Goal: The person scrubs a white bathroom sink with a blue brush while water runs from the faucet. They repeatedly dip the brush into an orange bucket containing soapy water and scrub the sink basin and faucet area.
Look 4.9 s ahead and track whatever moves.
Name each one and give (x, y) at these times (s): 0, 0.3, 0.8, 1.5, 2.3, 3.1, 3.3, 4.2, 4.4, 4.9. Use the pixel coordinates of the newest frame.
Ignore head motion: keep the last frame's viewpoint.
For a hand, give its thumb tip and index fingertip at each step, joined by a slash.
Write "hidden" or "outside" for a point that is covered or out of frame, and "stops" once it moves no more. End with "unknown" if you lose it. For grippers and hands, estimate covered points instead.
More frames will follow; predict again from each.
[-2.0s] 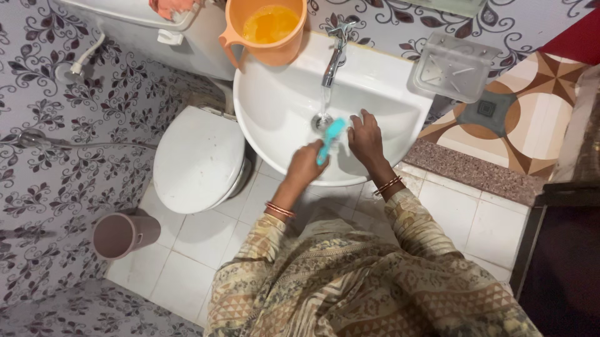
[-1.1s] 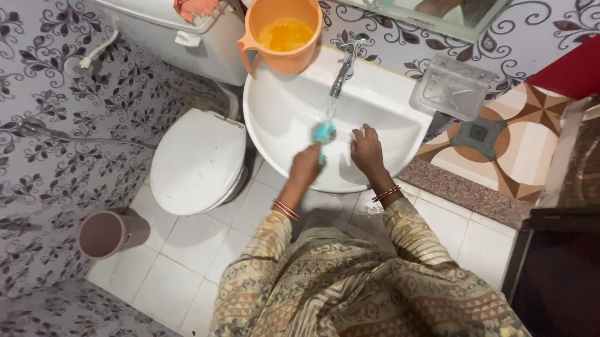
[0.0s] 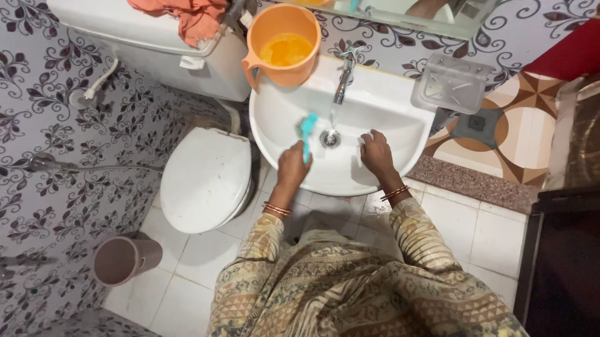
turquoise scrub brush: (307, 137) (316, 146) (339, 162) (298, 147) (302, 138) (327, 142) (341, 149) (353, 145) (358, 141) (347, 159)
left hand: (312, 155)/(305, 148) (318, 165)/(314, 149) (333, 181)/(334, 166) (307, 158)/(301, 146) (317, 154)/(309, 146) (336, 156)/(326, 146) (344, 161)/(334, 145) (329, 167)/(319, 148) (300, 160)/(292, 151) (280, 165)/(272, 158)
right hand: (364, 146)/(364, 136) (364, 145)/(364, 136) (363, 145)/(364, 137) (362, 147)/(363, 139) (359, 147)/(359, 138) (360, 146)/(359, 138) (360, 148)/(356, 138) (374, 155)/(366, 147) (372, 158)/(370, 152) (359, 169)/(359, 165)

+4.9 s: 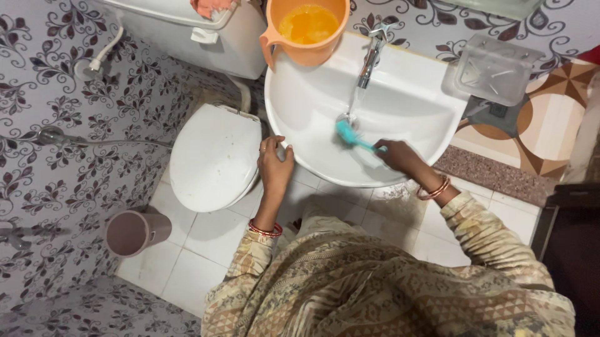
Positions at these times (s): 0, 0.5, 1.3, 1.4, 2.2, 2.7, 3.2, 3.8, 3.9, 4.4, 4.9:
turquoise scrub brush: (360, 142) (348, 132) (347, 127) (352, 123) (332, 138) (375, 166) (358, 138) (379, 127) (408, 132) (387, 135) (330, 146)
left hand: (290, 148)/(282, 139) (306, 155)/(298, 145) (311, 160)/(303, 151) (313, 160)/(305, 150) (316, 148)/(311, 138) (307, 136)/(304, 129) (324, 148)/(323, 140) (337, 145)/(338, 130) (345, 146)/(344, 129) (337, 140)/(334, 122) (284, 110)/(267, 101)
right hand: (373, 154)/(372, 149) (359, 149)/(361, 145) (356, 145)/(357, 137) (356, 144)/(358, 137) (344, 153)/(347, 145) (399, 174)/(398, 166) (363, 155)/(368, 147) (378, 142)/(378, 138) (410, 145)/(410, 143) (391, 149)/(393, 140) (349, 166)/(349, 159)

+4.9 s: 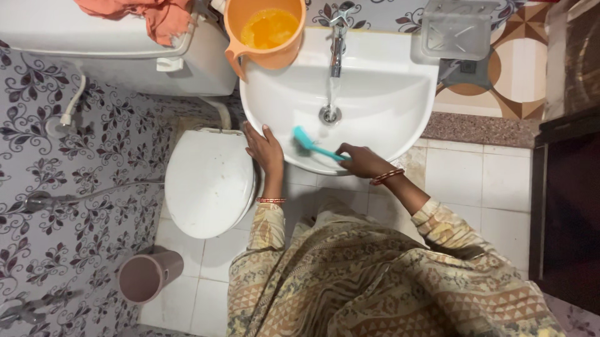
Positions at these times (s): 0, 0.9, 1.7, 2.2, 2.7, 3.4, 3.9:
turquoise scrub brush: (319, 150) (286, 131) (286, 128) (318, 125) (307, 147) (369, 132) (331, 134)
left hand: (265, 125)/(246, 121) (276, 119)/(254, 114) (276, 117)/(258, 106) (280, 117)/(259, 105) (279, 116)/(259, 105) stops
right hand: (342, 164)/(340, 157) (308, 147)/(308, 137) (310, 149)/(311, 142) (315, 144)/(318, 134) (331, 155)/(328, 150) (379, 142)/(377, 138) (341, 152)/(340, 145)

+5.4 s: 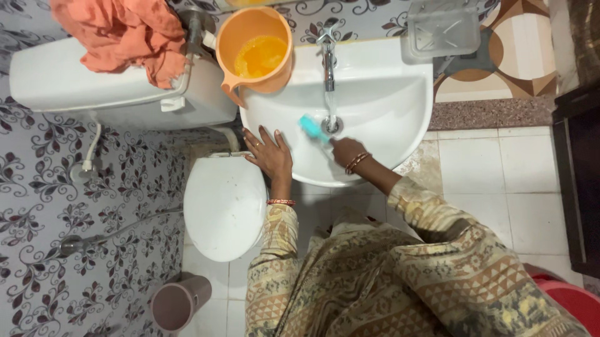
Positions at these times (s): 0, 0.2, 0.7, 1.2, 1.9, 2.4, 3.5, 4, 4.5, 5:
turquoise scrub brush: (323, 138) (336, 129) (324, 142) (331, 151) (339, 139) (357, 137) (389, 74) (411, 74) (425, 89) (378, 81)
right hand: (335, 151)/(331, 142) (341, 143)/(341, 140) (340, 150)/(336, 144) (345, 163)/(346, 156) (352, 150)/(350, 148) (367, 137)/(364, 142) (392, 98)/(396, 84) (413, 102)/(421, 86) (436, 119)/(439, 101) (389, 108)/(392, 91)

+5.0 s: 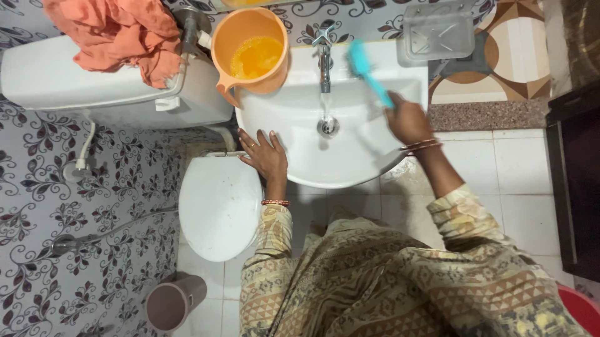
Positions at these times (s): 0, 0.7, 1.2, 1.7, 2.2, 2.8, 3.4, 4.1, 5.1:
turquoise scrub brush: (373, 82) (350, 132) (347, 130) (317, 82) (296, 67) (304, 67) (307, 69) (261, 78) (257, 93)
orange plastic mug with handle: (250, 51) (250, 51) (252, 57) (227, 104) (221, 120) (215, 124) (218, 126) stops
left hand: (272, 133)/(259, 131) (209, 83)/(198, 80) (234, 81)/(232, 74) (206, 123)/(205, 115) (203, 147)/(202, 141) (200, 155)/(200, 151) (201, 153)/(200, 151) (202, 150)/(200, 149) (202, 154)/(194, 153)
right hand: (385, 109)/(388, 92) (366, 139)/(357, 136) (365, 141)/(354, 136) (333, 110)/(332, 97) (306, 84)/(306, 79) (317, 92)/(318, 84) (322, 89)/(323, 87) (280, 96)/(278, 86) (276, 116)/(273, 101)

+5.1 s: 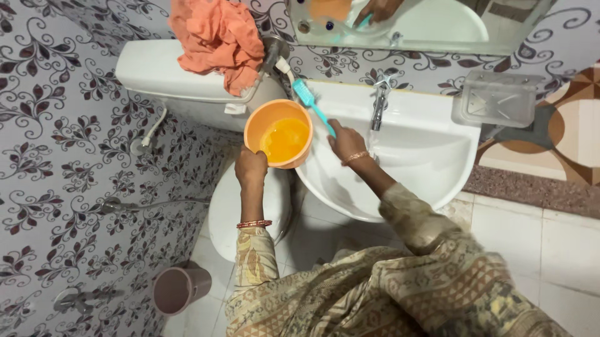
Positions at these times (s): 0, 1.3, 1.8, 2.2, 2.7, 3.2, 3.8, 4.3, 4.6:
turquoise scrub brush: (318, 111) (354, 122) (327, 103) (316, 106) (318, 99) (318, 104) (327, 122) (346, 138) (373, 148)
orange plastic mug with handle: (278, 134) (285, 132) (286, 129) (285, 132) (284, 132) (286, 133) (286, 133) (300, 133) (277, 124)
left hand: (258, 151)/(251, 149) (262, 148)/(253, 145) (263, 147)/(254, 143) (262, 149)/(252, 143) (263, 150)/(253, 145) (264, 149)/(254, 145) (263, 148)/(254, 145) (277, 150)/(271, 146) (258, 143)/(254, 140)
right hand: (329, 136)/(330, 122) (376, 146)/(372, 131) (348, 125)/(343, 114) (329, 121)/(327, 115) (332, 118)/(330, 114) (334, 122)/(331, 117) (344, 149)/(336, 134) (362, 163)/(356, 146) (385, 174)/(383, 155)

